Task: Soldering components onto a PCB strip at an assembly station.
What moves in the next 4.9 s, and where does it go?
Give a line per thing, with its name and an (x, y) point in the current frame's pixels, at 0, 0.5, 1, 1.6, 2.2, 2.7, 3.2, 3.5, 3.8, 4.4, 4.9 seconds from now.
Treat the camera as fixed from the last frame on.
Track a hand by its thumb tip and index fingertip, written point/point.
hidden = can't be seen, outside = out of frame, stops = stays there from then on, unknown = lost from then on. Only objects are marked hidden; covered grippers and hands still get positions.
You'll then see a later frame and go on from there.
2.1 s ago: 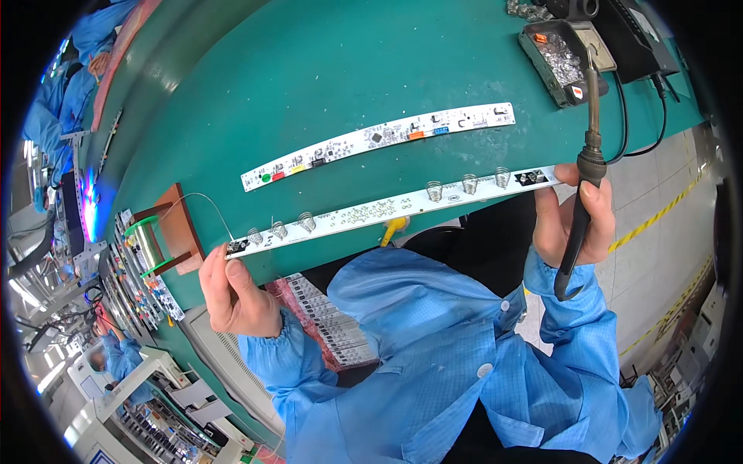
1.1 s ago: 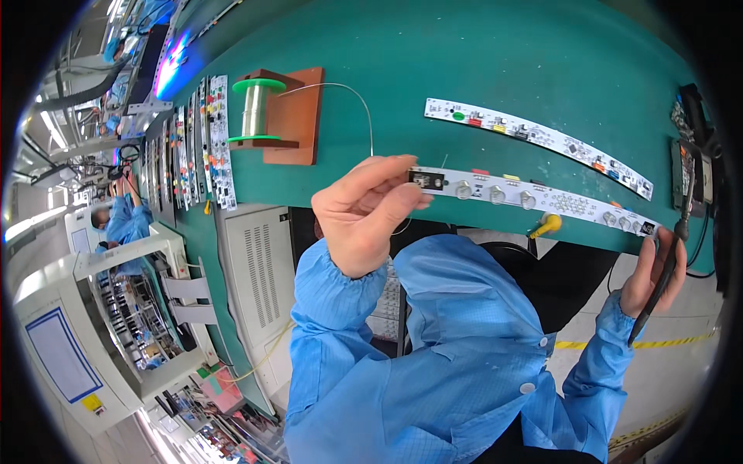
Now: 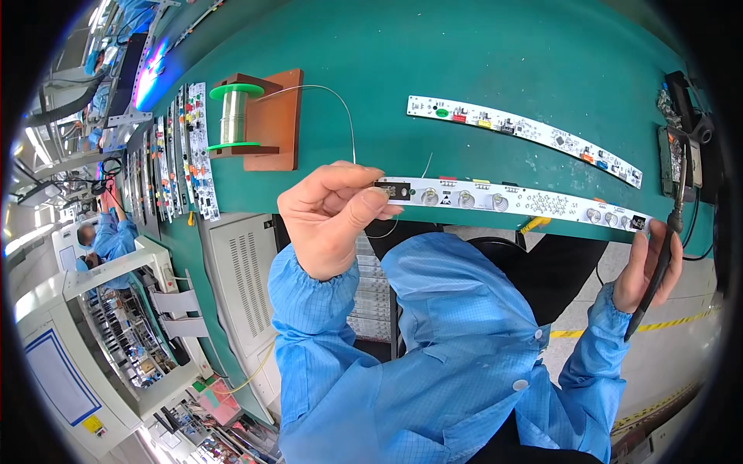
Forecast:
white PCB strip with springs: (529, 201) (538, 198) (524, 199) (557, 201) (509, 8) outside outside stops
white PCB strip with springs: (536, 132) (536, 132) (536, 132) (536, 132) (536, 132) (536, 132) (535, 138) (519, 147) (518, 143) (504, 158) (504, 158)
soldering iron: (674, 220) (671, 211) (667, 218) (659, 218) (678, 203) (668, 205) (656, 160) (646, 167) (640, 165) (625, 210) (684, 207)
solder wire: (352, 128) (352, 128) (352, 128) (352, 128) (352, 128) (352, 128) (352, 128) (352, 128) (356, 144) (402, 184) (467, 199)
left hand: (377, 197)/(373, 173) (375, 195)/(387, 168) (364, 197)/(375, 178) (328, 168)/(329, 150) (294, 40)/(298, 27) outside (403, 72)/(382, 69) (412, 132)/(403, 127) (428, 175)/(422, 170) (527, 278)/(530, 280) (578, 247)/(591, 239)
right hand: (642, 239)/(673, 231) (642, 233)/(667, 223) (632, 237)/(665, 226) (621, 254)/(664, 232) (648, 236)/(676, 215) (639, 231)/(669, 214) (632, 189)/(655, 167) (623, 195)/(644, 173) (614, 196)/(638, 170) (603, 290)/(633, 228) (663, 250)/(690, 218)

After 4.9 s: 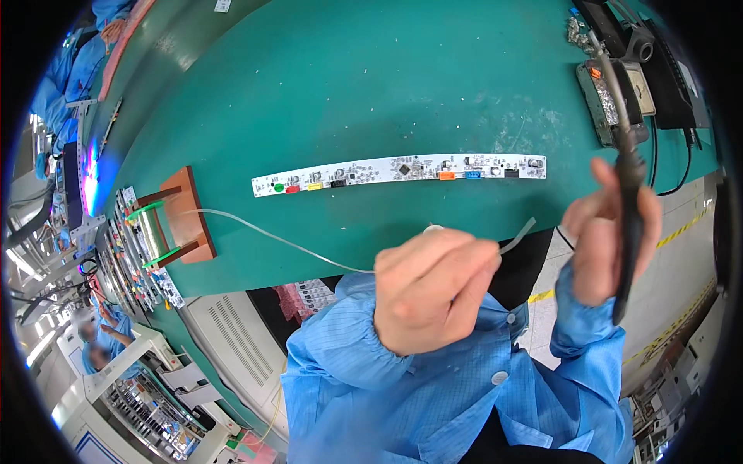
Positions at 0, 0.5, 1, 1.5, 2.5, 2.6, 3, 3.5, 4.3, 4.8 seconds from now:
soldering iron: (629, 166) (582, 167) (571, 162) (570, 160) (642, 173) (637, 167) (659, 154) (656, 155) (658, 156) (656, 139)
solder wire: (331, 262) (348, 222) (350, 225) (347, 228) (412, 231) stops
left hand: (486, 261)/(495, 252) (466, 203)/(459, 212) (467, 201)/(463, 209) (470, 199)/(465, 207) (455, 225)/(458, 200) (445, 241)/(461, 216) (548, 3)/(546, 2) (576, 44)/(573, 38) (588, 34)/(589, 29) (478, 28)/(487, 28)
right hand: (606, 233)/(642, 178) (615, 169)/(591, 157) (604, 153)/(580, 149) (603, 150)/(578, 147) (632, 223)/(642, 179) (637, 217)/(642, 176) (651, 206)/(657, 162) (652, 212)/(658, 165) (653, 213)/(657, 164) (648, 180)/(655, 143)

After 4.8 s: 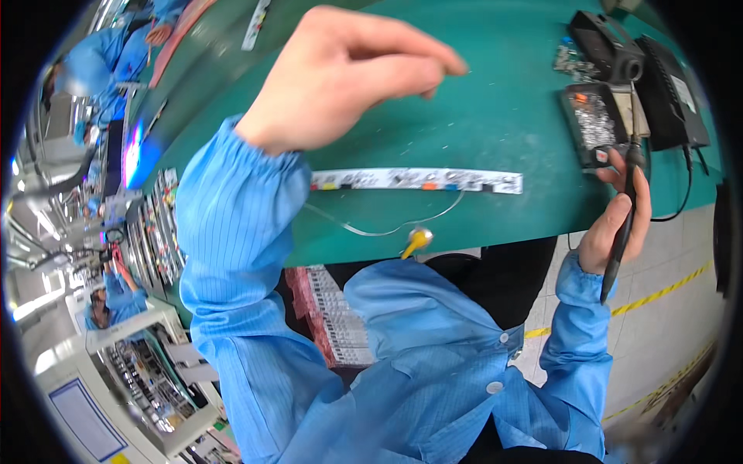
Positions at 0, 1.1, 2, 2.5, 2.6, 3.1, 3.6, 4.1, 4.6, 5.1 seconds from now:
white PCB strip with springs: (401, 179) (404, 193) (400, 192) (407, 193) (408, 193) (420, 190) (407, 198) (399, 188) (407, 186) (407, 186)
soldering iron: (635, 157) (521, 170) (512, 171) (512, 170) (512, 168) (512, 167) (525, 150) (530, 122) (506, 229) (504, 239)
solder wire: (371, 233) (371, 233) (371, 233) (371, 233) (371, 233) (371, 233) (371, 233) (371, 233) (299, 267) (300, 264)
left hand: (432, 76)/(447, 73) (399, 185)/(418, 183) (406, 186)/(429, 181) (404, 184)/(429, 179) (404, 185)/(429, 180) (409, 187)/(428, 180) (421, 193)/(434, 181) (427, 188)/(439, 179) (465, 318)/(462, 320) (414, 228)/(412, 225)
right hand: (626, 197)/(635, 162) (494, 201)/(497, 183) (489, 215)/(490, 181) (490, 215)/(492, 182) (490, 212)/(492, 181) (490, 208)/(492, 181) (512, 189)/(512, 165) (525, 166)/(520, 134) (494, 307)/(524, 241) (506, 285)/(520, 247)

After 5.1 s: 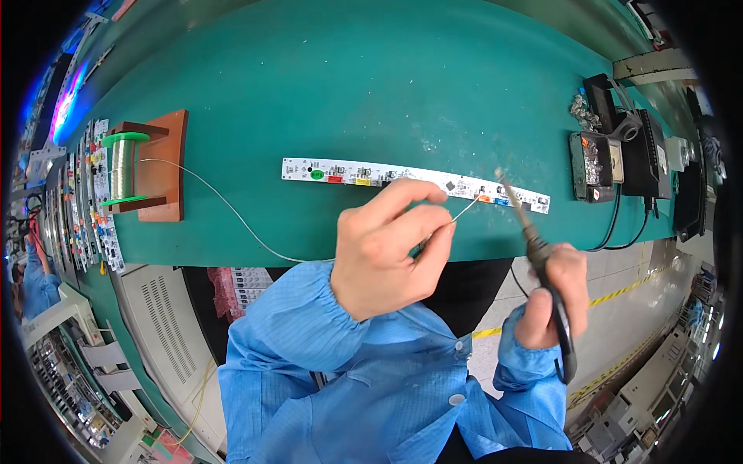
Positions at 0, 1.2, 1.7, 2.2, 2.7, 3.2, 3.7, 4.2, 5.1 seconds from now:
white PCB strip with springs: (425, 179) (425, 179) (425, 179) (425, 179) (425, 179) (425, 179) (411, 169) (424, 177) (422, 175)
soldering iron: (539, 252) (502, 256) (503, 255) (521, 260) (590, 233) (604, 224) (566, 213) (563, 185) (552, 181)
solder wire: (284, 256) (274, 248) (274, 248) (273, 247) (266, 247) (314, 251) stops
left hand: (437, 227)/(440, 224) (442, 214)/(441, 215) (448, 209)/(440, 215) (443, 216)/(442, 217) (428, 221)/(433, 214) (305, 219)/(300, 228) (281, 167)/(282, 148) (299, 175)/(290, 154) (299, 172)/(289, 154)
right hand: (538, 294)/(552, 260) (505, 279)/(505, 266) (506, 277)/(505, 267) (520, 285)/(521, 270) (579, 261)/(593, 237) (591, 251)/(603, 231) (549, 207)/(568, 183) (546, 209)/(563, 187) (537, 211)/(550, 190)

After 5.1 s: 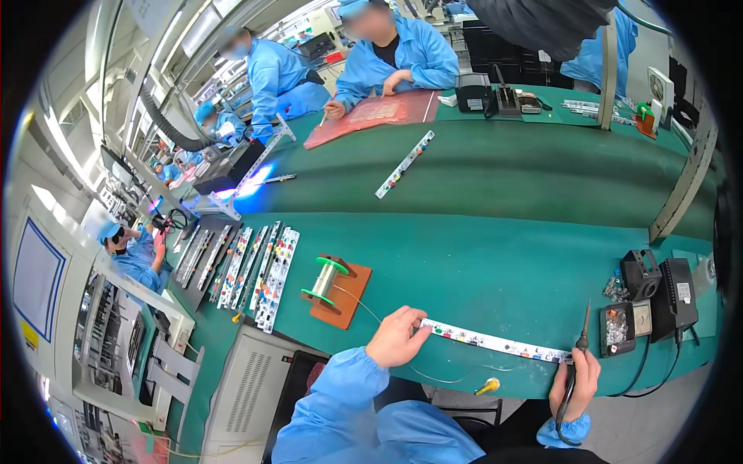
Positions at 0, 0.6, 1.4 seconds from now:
left hand: (429, 328)/(426, 317) (425, 319)/(426, 313) (409, 319)/(413, 310)

